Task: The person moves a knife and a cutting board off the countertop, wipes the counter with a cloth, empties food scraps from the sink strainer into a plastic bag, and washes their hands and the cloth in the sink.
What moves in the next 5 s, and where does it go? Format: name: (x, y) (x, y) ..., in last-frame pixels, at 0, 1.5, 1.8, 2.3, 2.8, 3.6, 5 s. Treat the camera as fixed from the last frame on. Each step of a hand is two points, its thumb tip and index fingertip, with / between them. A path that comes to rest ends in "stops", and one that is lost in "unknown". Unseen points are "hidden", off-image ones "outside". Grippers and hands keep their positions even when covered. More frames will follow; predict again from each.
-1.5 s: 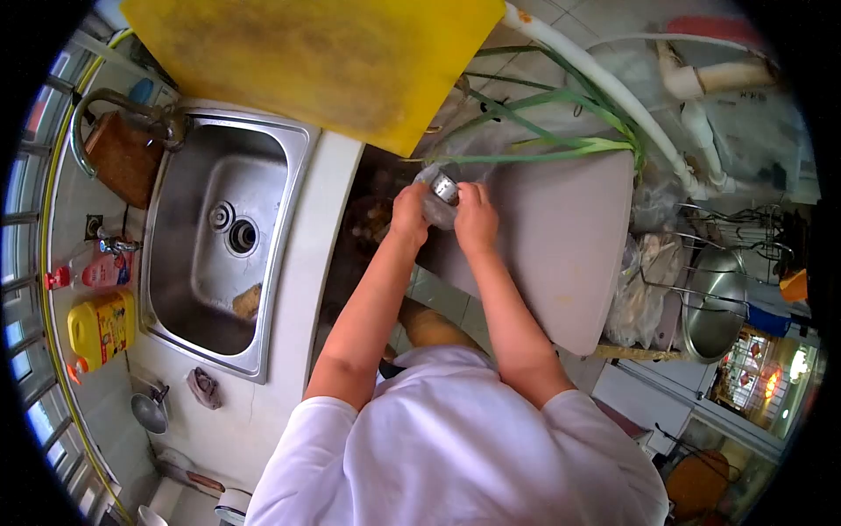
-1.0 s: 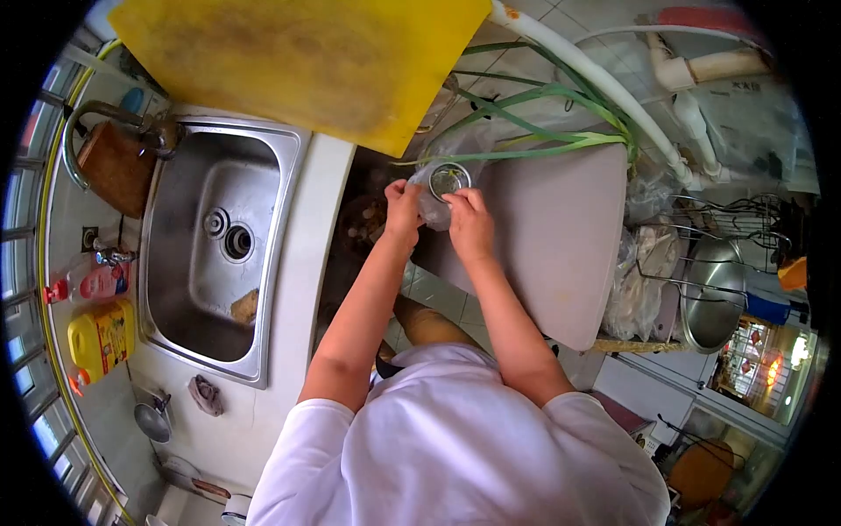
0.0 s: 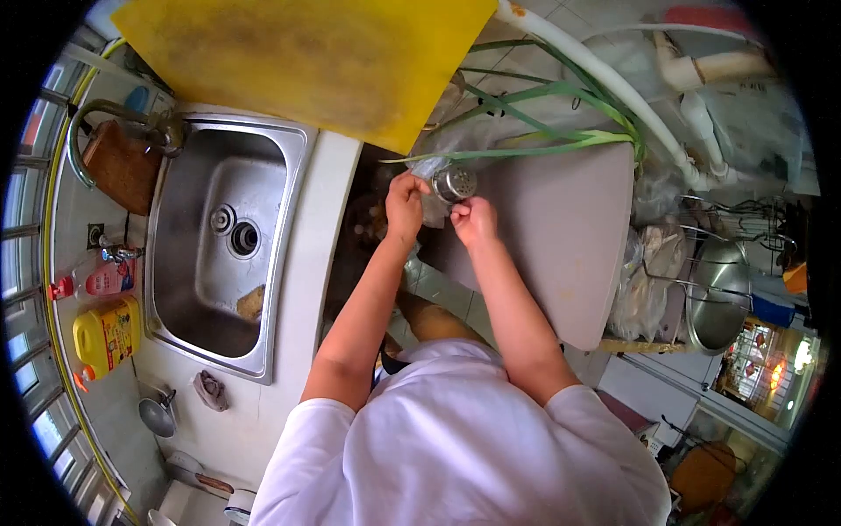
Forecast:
round metal sink strainer: (455, 183) (445, 177) (443, 179) (445, 187) (446, 186) (439, 185) (436, 184)
clear plastic bag: (434, 195) (429, 205) (427, 212) (436, 218) (436, 220) (433, 218) (426, 214)
left hand: (414, 192)/(423, 183) (419, 177)/(424, 179) (426, 180)/(431, 189) (435, 190)/(437, 191) (435, 188)/(438, 189) (430, 177)/(420, 191) (426, 178)/(410, 185)
right hand: (467, 196)/(466, 193) (451, 199)/(449, 191) (443, 207)/(442, 199) (446, 174)/(463, 171) (443, 181)/(457, 177) (447, 173)/(455, 188) (449, 162)/(454, 173)

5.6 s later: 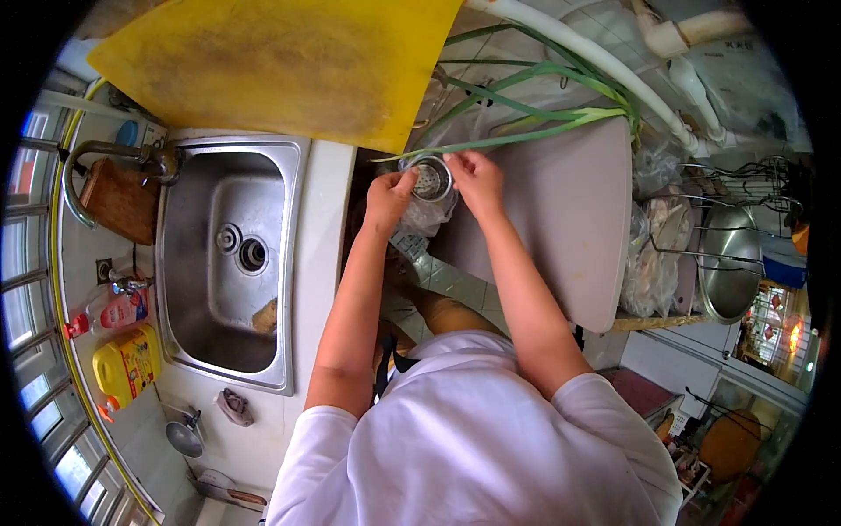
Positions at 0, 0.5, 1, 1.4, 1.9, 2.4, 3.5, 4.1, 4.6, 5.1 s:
round metal sink strainer: (431, 178) (442, 180) (446, 186) (455, 186) (451, 190) (424, 187) (322, 219) stops
clear plastic bag: (427, 210) (427, 210) (433, 214) (429, 208) (436, 216) (428, 217) (437, 191) (445, 181) (451, 186) (453, 185)
left hand: (415, 170)/(412, 181) (431, 185)/(415, 169) (433, 175)/(426, 177) (425, 171)/(422, 169) (440, 178)/(431, 172) (420, 190)/(413, 185) (425, 186)/(424, 175) (432, 189)/(426, 177) (424, 188)/(426, 186) (425, 188)/(424, 188)
right hand: (446, 160)/(451, 163) (453, 181)/(456, 166) (453, 187)/(456, 181) (465, 187)/(467, 177) (459, 190)/(462, 181) (439, 186)/(435, 173) (465, 193)/(475, 185) (461, 188)/(459, 186) (469, 199)/(473, 191) (466, 200)/(471, 192)

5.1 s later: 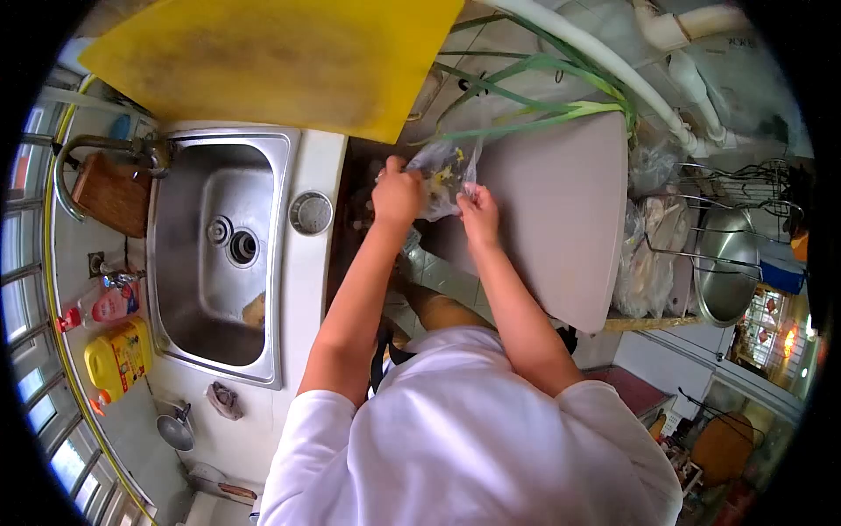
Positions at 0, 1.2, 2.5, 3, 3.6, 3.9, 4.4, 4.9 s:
round metal sink strainer: (310, 212) (310, 212) (317, 205) (230, 241) (253, 241) (228, 261) stops
clear plastic bag: (444, 179) (432, 170) (419, 180) stops
left hand: (416, 181)/(415, 182) (415, 183)/(420, 172) (262, 326)/(260, 320) (249, 359)/(245, 356) stops
right hand: (458, 195)/(463, 186) (450, 176)/(448, 169) (316, 210)/(327, 192) (226, 244)/(225, 229) (249, 237)/(249, 230) (219, 271)/(213, 261) (312, 236)/(283, 215) (340, 248)/(320, 220)

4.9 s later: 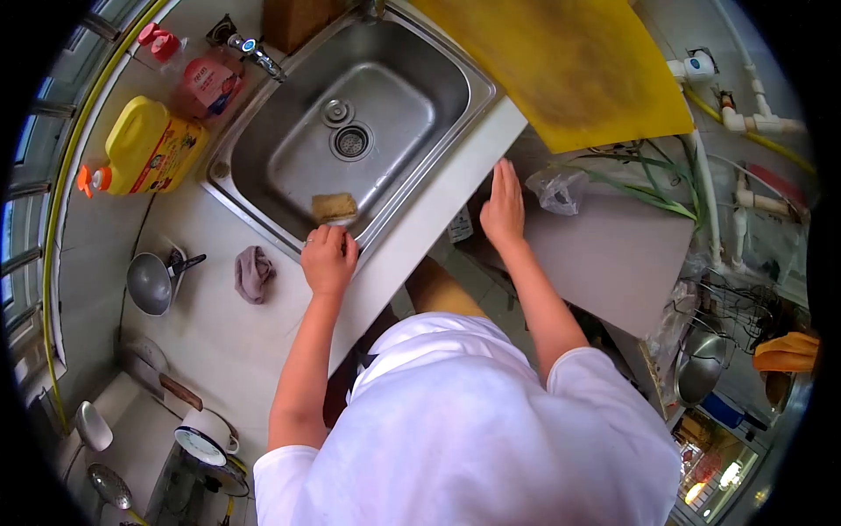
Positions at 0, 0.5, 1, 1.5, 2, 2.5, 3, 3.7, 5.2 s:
yellow-brown sponge: (334, 206) (334, 206) (334, 206) (334, 206) (334, 206) (334, 206) (334, 206) (334, 206) (316, 169)
left hand: (346, 237)/(343, 237) (278, 129)/(270, 112) (339, 125)/(335, 117) (362, 87)/(360, 82) (351, 109)/(357, 112) (361, 81)/(374, 92) (332, 69)/(349, 61) (358, 57)/(365, 59) (337, 193)/(331, 179)
right hand: (497, 195)/(501, 164) (401, 139)/(392, 128) (363, 22)/outside (368, 34)/(357, 9) (353, 85)/(344, 103) (354, 109)/(340, 98) (363, 65)/(353, 59) (354, 47)/(340, 38) (369, 219)/(369, 206)

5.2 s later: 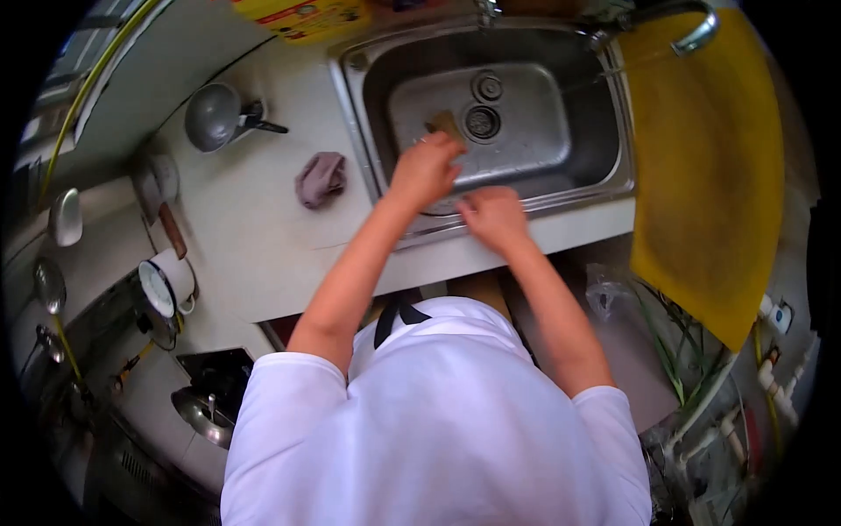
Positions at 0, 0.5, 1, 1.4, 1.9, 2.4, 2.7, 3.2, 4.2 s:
mauve cleaning cloth: (321, 179) (330, 170) (326, 167) (334, 178) (440, 156) (429, 159) (452, 204) (296, 317) (320, 434)
left hand: (455, 170)/(460, 154) (338, 181)/(319, 154) (337, 170)/(312, 152) (296, 172)/(304, 157) (404, 153)/(419, 136) (408, 146)/(417, 124) (377, 214)/(358, 184) (289, 312)/(316, 276) (309, 435)/(316, 427)
right hand: (462, 211)/(468, 198) (516, 130)/(515, 118) (549, 43)/(576, 18) (577, 55)/(572, 38) (463, 114)/(433, 109) (447, 155)/(435, 145) (489, 138)/(491, 140) (307, 337)/(302, 331) (313, 416)/(308, 410)

